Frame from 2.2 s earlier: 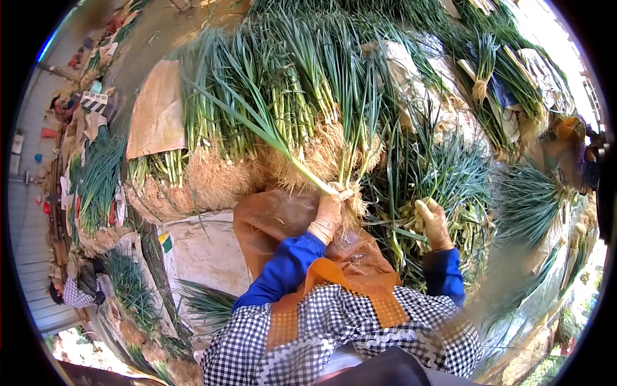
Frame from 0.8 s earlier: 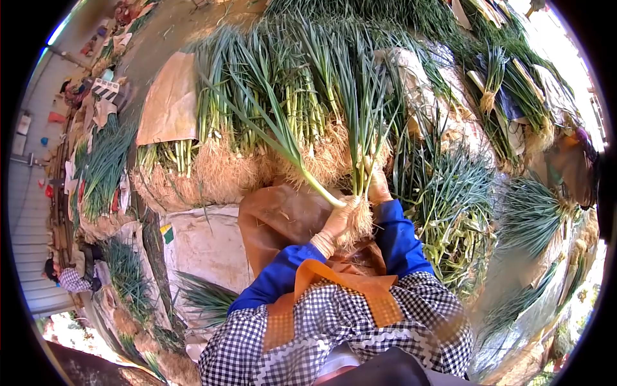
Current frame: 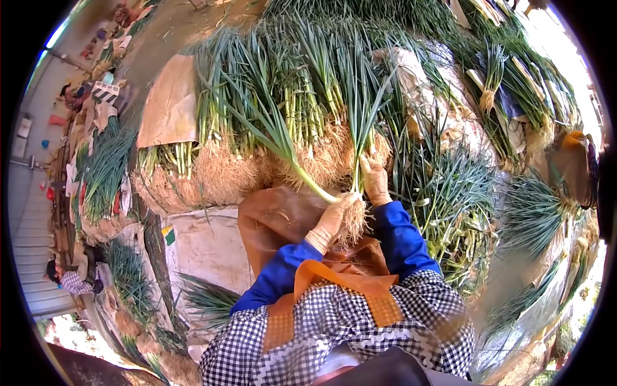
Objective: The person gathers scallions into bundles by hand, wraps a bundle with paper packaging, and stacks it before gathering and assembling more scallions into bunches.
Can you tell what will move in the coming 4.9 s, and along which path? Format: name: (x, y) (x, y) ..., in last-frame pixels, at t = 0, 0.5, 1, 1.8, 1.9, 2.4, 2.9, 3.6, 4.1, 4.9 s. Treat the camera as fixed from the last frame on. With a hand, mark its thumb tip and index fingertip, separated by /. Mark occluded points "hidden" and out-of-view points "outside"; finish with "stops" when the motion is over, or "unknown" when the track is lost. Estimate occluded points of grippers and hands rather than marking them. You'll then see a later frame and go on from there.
bunch of scallions: (333, 166) (323, 165) (326, 169) (320, 164) (317, 160) (299, 148) (307, 157) (297, 143) (315, 160) (317, 160)
left hand: (355, 200)/(360, 200) (338, 194)/(348, 195) (356, 202)/(356, 202) (336, 190)/(340, 190) (336, 187)/(341, 186) (317, 179)/(322, 175) (342, 194)/(348, 191) (337, 186)/(342, 180) (358, 200)/(359, 196) (358, 207)/(358, 203)
right hand: (363, 165)/(359, 160) (386, 201)/(384, 208) (359, 166)/(356, 168) (344, 204)/(348, 201) (346, 236)/(349, 235) (384, 237)/(389, 236) (369, 173)/(362, 177) (379, 145)/(375, 148) (366, 192)/(368, 201) (368, 157)/(353, 163)

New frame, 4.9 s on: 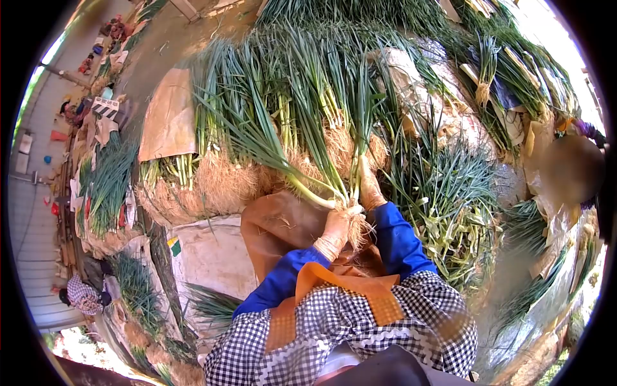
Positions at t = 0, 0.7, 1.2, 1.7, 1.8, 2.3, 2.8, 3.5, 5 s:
bunch of scallions: (313, 164) (313, 166) (311, 164) (314, 163) (309, 154) (280, 156) (304, 167) (309, 166) (311, 168)
left hand: (357, 208)/(357, 205) (357, 201)/(358, 199) (352, 201)/(353, 201) (350, 201)/(354, 201) (343, 201)/(350, 195) (326, 194)/(327, 188) (370, 207)/(367, 208) (363, 203)/(363, 199) (360, 201)/(360, 198)
right hand: (365, 158)/(350, 165) (408, 189)/(406, 199) (354, 160)/(352, 164) (440, 192)/(445, 200) (406, 172)/(408, 174) (400, 134)/(403, 138) (377, 180)/(377, 180) (392, 191)/(402, 189) (381, 175)/(378, 180)

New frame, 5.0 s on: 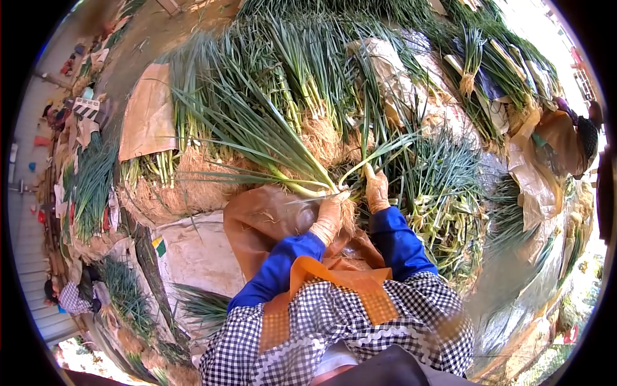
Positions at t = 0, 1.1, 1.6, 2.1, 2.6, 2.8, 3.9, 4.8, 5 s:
bunch of scallions: (294, 159) (288, 154) (290, 148) (262, 139) (295, 163) (298, 161) (271, 143) (252, 146) (278, 155)
single scallion: hidden hidden hidden hidden hidden hidden hidden (356, 105) (389, 131)
left hand: (346, 192)/(346, 189) (328, 178)/(332, 173) (326, 184)/(340, 177) (307, 175)/(311, 165) (348, 201)/(351, 198) (345, 204)/(350, 199) (303, 195)/(308, 166) (297, 187)/(301, 176) (330, 193)/(337, 183)
right hand: (367, 165)/(363, 170) (414, 190)/(412, 194) (382, 161)/(384, 162) (391, 135)/(396, 136) (366, 182)/(369, 187) (372, 162)/(368, 171) (381, 196)/(386, 189) (366, 123)/(365, 123) (386, 171)/(380, 171)

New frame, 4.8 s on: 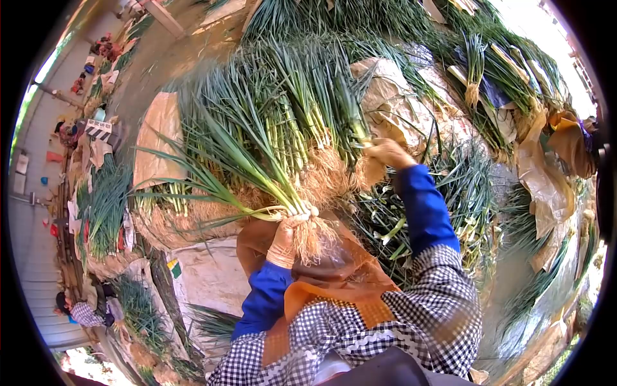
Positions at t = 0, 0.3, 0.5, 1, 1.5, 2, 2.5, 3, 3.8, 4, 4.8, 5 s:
bunch of scallions: (258, 179) (284, 186) (304, 190) (314, 185) (311, 186) (307, 185) (285, 169) (283, 177) (301, 186) (298, 185) (304, 194) (307, 194)
single scallion: (359, 130) (393, 155) (385, 173) hidden hidden hidden hidden hidden hidden hidden hidden hidden
left hand: (303, 217)/(307, 206) (335, 222)/(342, 211) (362, 225)/(366, 221) (358, 226)/(359, 220) (352, 222)/(360, 217) (352, 219)/(357, 217) (321, 222)/(330, 208) (337, 214)/(343, 208) (354, 223)/(358, 218) (354, 224)/(357, 218) (354, 234)/(359, 229) (354, 235)/(360, 229)
right hand: (369, 148)/(369, 148) (392, 196)/(386, 196) (375, 214)/(369, 212) (364, 216)/(365, 221) (389, 189)/(382, 192) (360, 209)/(362, 214) (377, 150)/(380, 150) (381, 142)/(385, 140) (385, 189)/(377, 192) (366, 180)/(361, 186) (357, 217)/(352, 217) (378, 188)/(365, 195)

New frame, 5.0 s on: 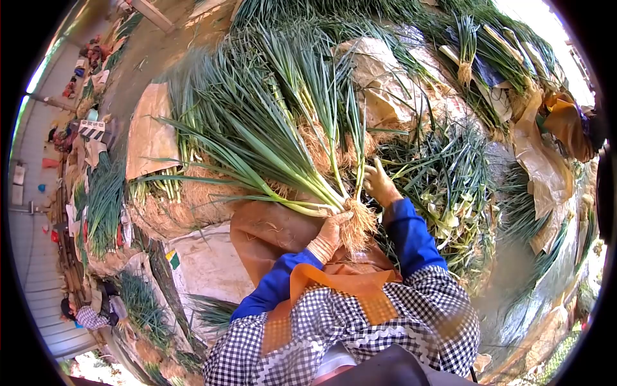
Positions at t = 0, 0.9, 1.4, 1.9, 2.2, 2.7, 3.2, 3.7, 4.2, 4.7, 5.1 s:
bunch of scallions: (299, 172) (293, 176) (300, 176) (302, 175) (305, 171) (289, 168) (213, 157) (261, 179) (289, 190) stops
small clump of scallions: hidden hidden hidden hidden hidden hidden (372, 120) (363, 147) (356, 155) (375, 142) (375, 142)
left hand: (349, 212)/(355, 206) (353, 209)/(353, 202) (354, 208)/(354, 202) (353, 206)/(352, 198) (354, 209)/(356, 201) (344, 205)/(348, 192) (255, 193)/(256, 174) (321, 205)/(327, 199) (355, 215)/(361, 206) (352, 211)/(356, 204) (352, 211)/(357, 205)
right hand: (371, 164)/(359, 172) (350, 174)/(357, 165) (365, 195)/(368, 194) (429, 224)/(430, 233) (382, 188)/(380, 189) (363, 149)/(366, 144) (388, 150)/(387, 147) (368, 171)/(378, 169) (367, 183)/(364, 188) (396, 174)/(403, 164) (350, 165)/(354, 170)

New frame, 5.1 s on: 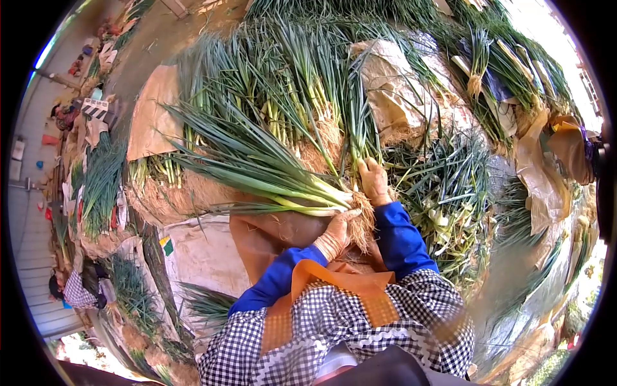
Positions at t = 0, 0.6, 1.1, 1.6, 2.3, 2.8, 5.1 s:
small clump of scallions: (364, 143) (364, 143) (364, 143) (364, 143) (364, 143) (388, 150) (385, 166)
right hand: (358, 164)/(361, 169) (474, 188)/(471, 190) (371, 155)/(369, 158) (398, 205)/(401, 208) (377, 193)/(379, 197) (393, 167)/(402, 170) (374, 209)/(369, 211)

